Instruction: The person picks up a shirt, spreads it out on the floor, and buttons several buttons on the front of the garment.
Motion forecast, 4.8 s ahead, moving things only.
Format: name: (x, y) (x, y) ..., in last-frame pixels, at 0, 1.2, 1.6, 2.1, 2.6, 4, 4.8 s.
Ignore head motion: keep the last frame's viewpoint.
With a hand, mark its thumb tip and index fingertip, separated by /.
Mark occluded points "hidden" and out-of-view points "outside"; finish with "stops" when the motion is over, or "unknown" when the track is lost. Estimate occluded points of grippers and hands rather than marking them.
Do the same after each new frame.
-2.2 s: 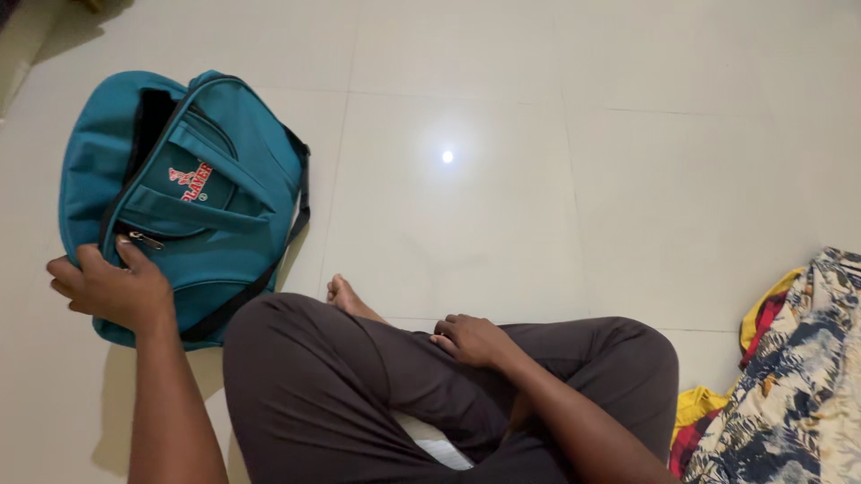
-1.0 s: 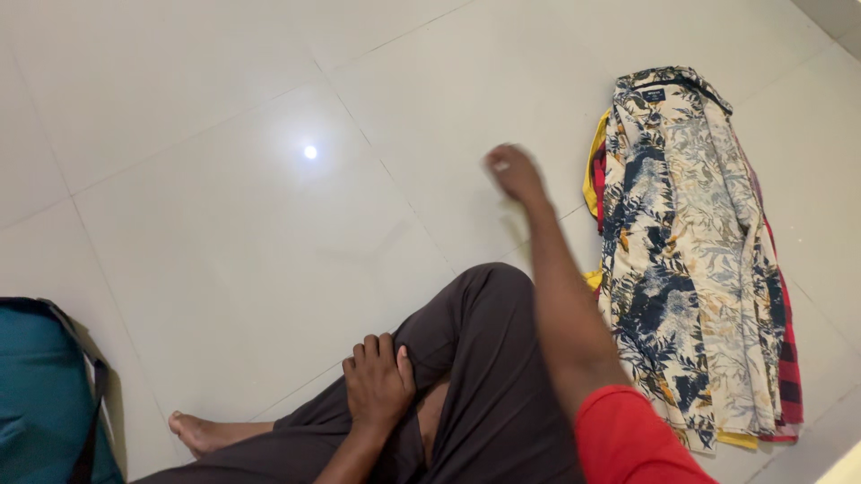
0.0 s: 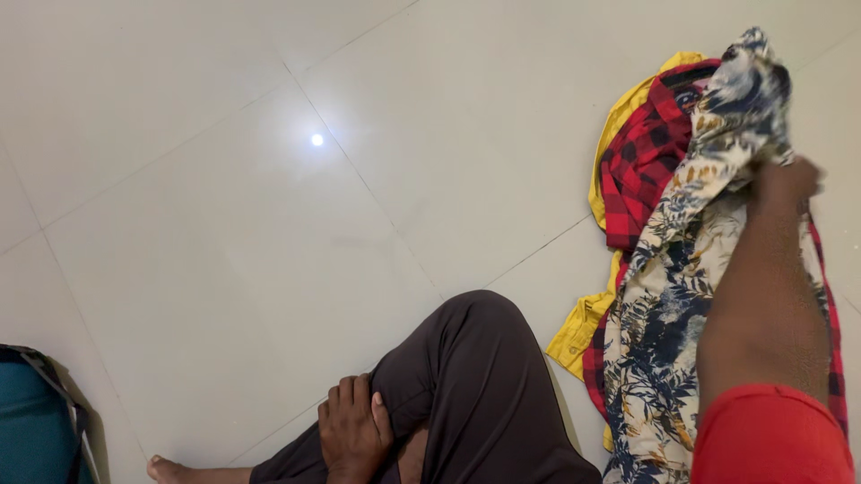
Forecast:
cream and navy leaf-print shirt: (693, 255) (693, 316) outside (264, 306) (232, 244) (260, 256) (258, 265)
left hand: (375, 394)/(364, 376) (386, 391)/(376, 385) (472, 455)/(442, 403) (305, 317)/(292, 308) (308, 339)/(289, 337) (220, 382)/(204, 381) (270, 354)/(264, 345)
right hand: (766, 152)/(818, 162) (744, 215)/(786, 198) (700, 114)/(762, 60) (117, 193)/(109, 119) (378, 296)/(383, 269) (472, 188)/(470, 190) (315, 348)/(323, 343)

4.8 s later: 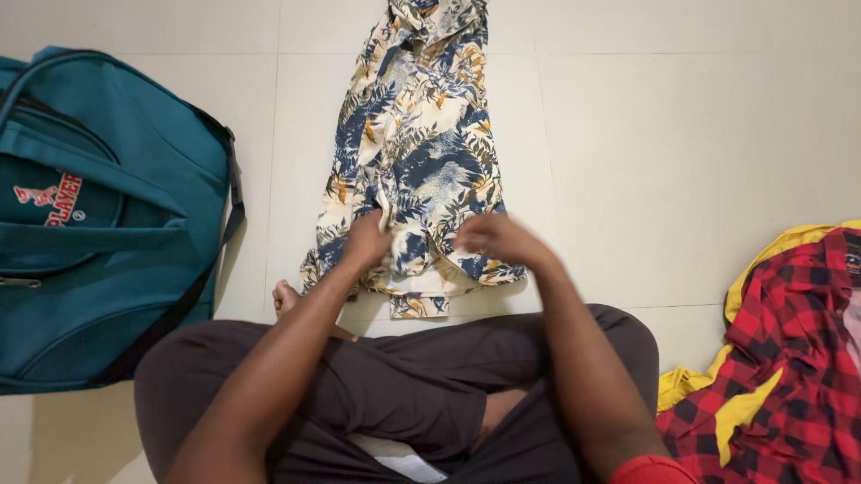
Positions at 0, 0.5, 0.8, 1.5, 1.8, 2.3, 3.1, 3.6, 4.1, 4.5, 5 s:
cream and navy leaf-print shirt: (417, 155) (402, 152) (396, 153) (417, 122) (429, 121) (449, 145) (457, 133) (466, 140) (440, 159) (442, 158) (457, 156)
left hand: (394, 234)/(386, 224) (327, 194)/(323, 183) (326, 189)/(305, 185) (339, 218)/(331, 195) (366, 219)/(358, 190) (409, 218)/(367, 200) (279, 166)/(254, 141) (349, 181)/(329, 155) (387, 192)/(343, 189) (398, 179)/(402, 188) (412, 208)/(406, 223)
right hand: (460, 245)/(459, 246) (457, 213)/(458, 199) (410, 280)/(417, 272) (684, 197)/(703, 192) (571, 183)/(595, 168) (483, 224)/(492, 199) (558, 211)/(562, 194) (523, 233)/(531, 241) (521, 201)/(540, 225) (526, 201)/(521, 203) (546, 211)/(565, 211)

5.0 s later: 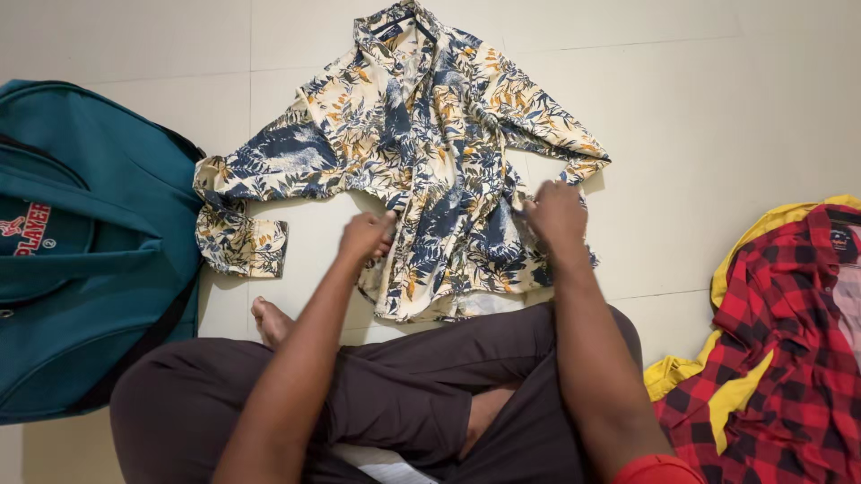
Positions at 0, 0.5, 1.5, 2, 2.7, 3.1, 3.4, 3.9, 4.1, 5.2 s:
cream and navy leaf-print shirt: (430, 161) (429, 157) (417, 159) (417, 165) (418, 163) (414, 156) (436, 161) (430, 172) stops
left hand: (390, 217)/(386, 232) (458, 260)/(447, 251) (330, 227)/(335, 231) (361, 239)/(340, 227) (362, 249)/(341, 237) (341, 236)/(343, 238) (332, 222)/(331, 224) (324, 273)/(301, 266) (330, 211)/(306, 198) (403, 195)/(395, 163)
right hand: (523, 210)/(542, 208) (450, 225)/(457, 248) (486, 192)/(483, 207) (473, 250)/(497, 231) (435, 224)/(442, 232) (497, 198)/(497, 198) (578, 192)/(579, 197) (572, 230)/(595, 221) (531, 195)/(546, 177) (576, 164)/(618, 157)

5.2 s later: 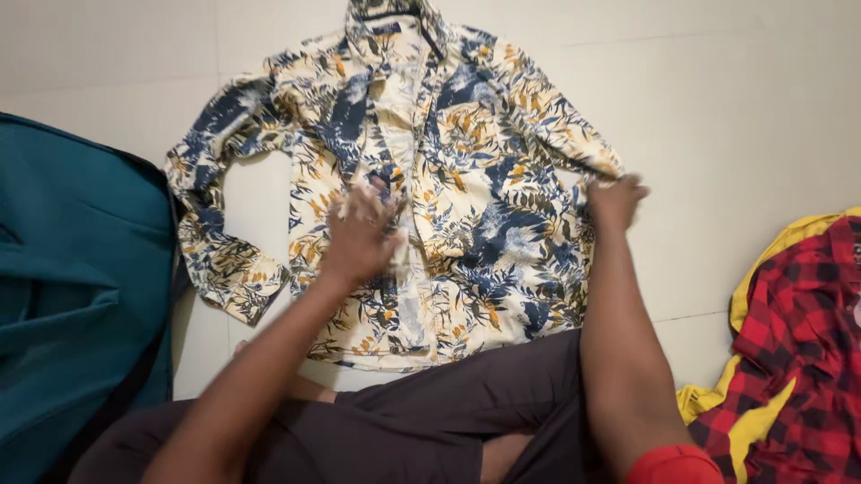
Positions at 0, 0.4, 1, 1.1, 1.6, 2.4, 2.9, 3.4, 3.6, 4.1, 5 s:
cream and navy leaf-print shirt: (430, 188) (431, 195) (435, 198) (432, 196) (429, 229) (429, 184) (428, 186) (422, 195) (424, 210) (423, 223) (411, 227)
left hand: (404, 233)/(392, 195) (429, 277)/(428, 233) (424, 268)/(425, 224) (424, 273)/(427, 229) (391, 319)/(372, 268) (390, 81)/(386, 75) (375, 57)/(372, 62) (332, 153)/(314, 121) (349, 165)/(328, 137) (406, 284)/(381, 287) (408, 356)/(400, 344)
right hand: (593, 182)/(641, 173) (668, 139)/(710, 117) (499, 269)/(518, 215) (505, 269)/(526, 219) (502, 291)/(526, 269) (390, 345)/(389, 322) (386, 345)/(376, 314) (391, 341)/(378, 321) (389, 325)/(369, 308) (436, 302)/(433, 290) (460, 351)/(464, 343)

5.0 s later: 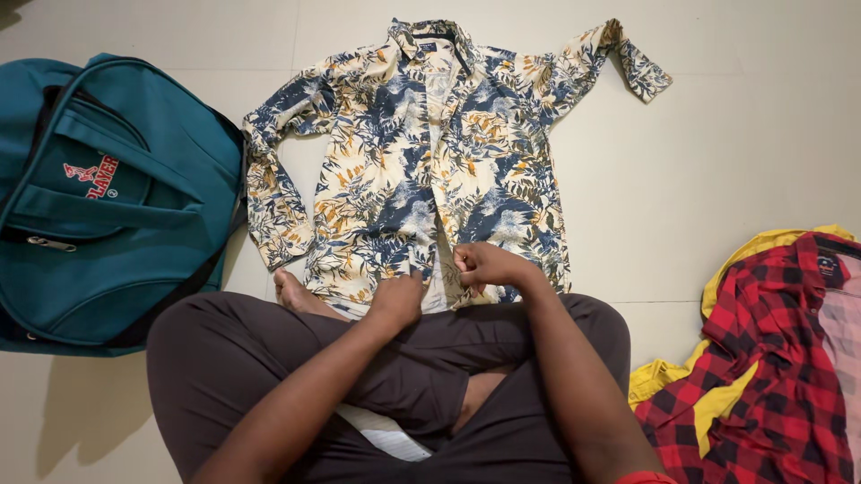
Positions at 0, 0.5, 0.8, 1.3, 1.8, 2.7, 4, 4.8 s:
cream and navy leaf-print shirt: (437, 175) (442, 175) (442, 171) (436, 170) (452, 160) (446, 166) (440, 153) (440, 153)
left hand: (419, 293)/(413, 283) (380, 256)/(374, 239) (368, 267)/(353, 196) (361, 250)/(343, 202) (401, 116)/(379, 84) (475, 93)/(479, 70) (438, 167)/(426, 136) (431, 159)/(416, 131)
right hand: (464, 280)/(468, 273) (450, 245)/(449, 245) (514, 215)/(540, 184) (520, 223)/(540, 197) (483, 186)/(501, 159) (451, 181)/(462, 154) (543, 101)/(560, 92) (511, 125)/(526, 107)

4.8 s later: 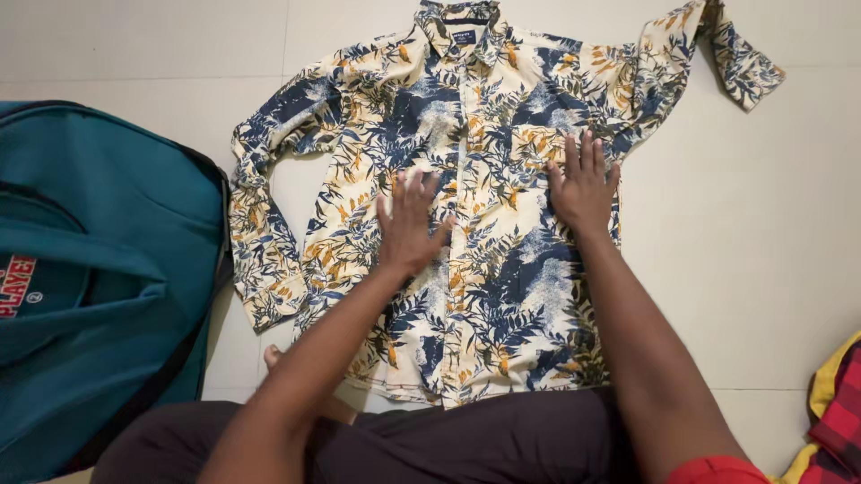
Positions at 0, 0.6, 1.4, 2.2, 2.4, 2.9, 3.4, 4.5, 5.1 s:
cream and navy leaf-print shirt: (460, 208) (460, 208) (474, 200) stops
left hand: (448, 216)/(429, 175) (332, 119)/(323, 87) (358, 285)/(323, 250) (330, 319)/(318, 301) (392, 293)/(394, 266) (451, 304)/(431, 255) (462, 319)/(451, 306) (457, 358)/(464, 347) (453, 371)/(450, 369)
right hand: (551, 164)/(572, 135) (560, 160)/(578, 128) (613, 274)/(622, 262) (639, 293)/(655, 279) (553, 290)/(563, 266) (518, 282)/(541, 230) (536, 338)/(539, 317) (486, 314)/(494, 313) (468, 324)/(479, 335)

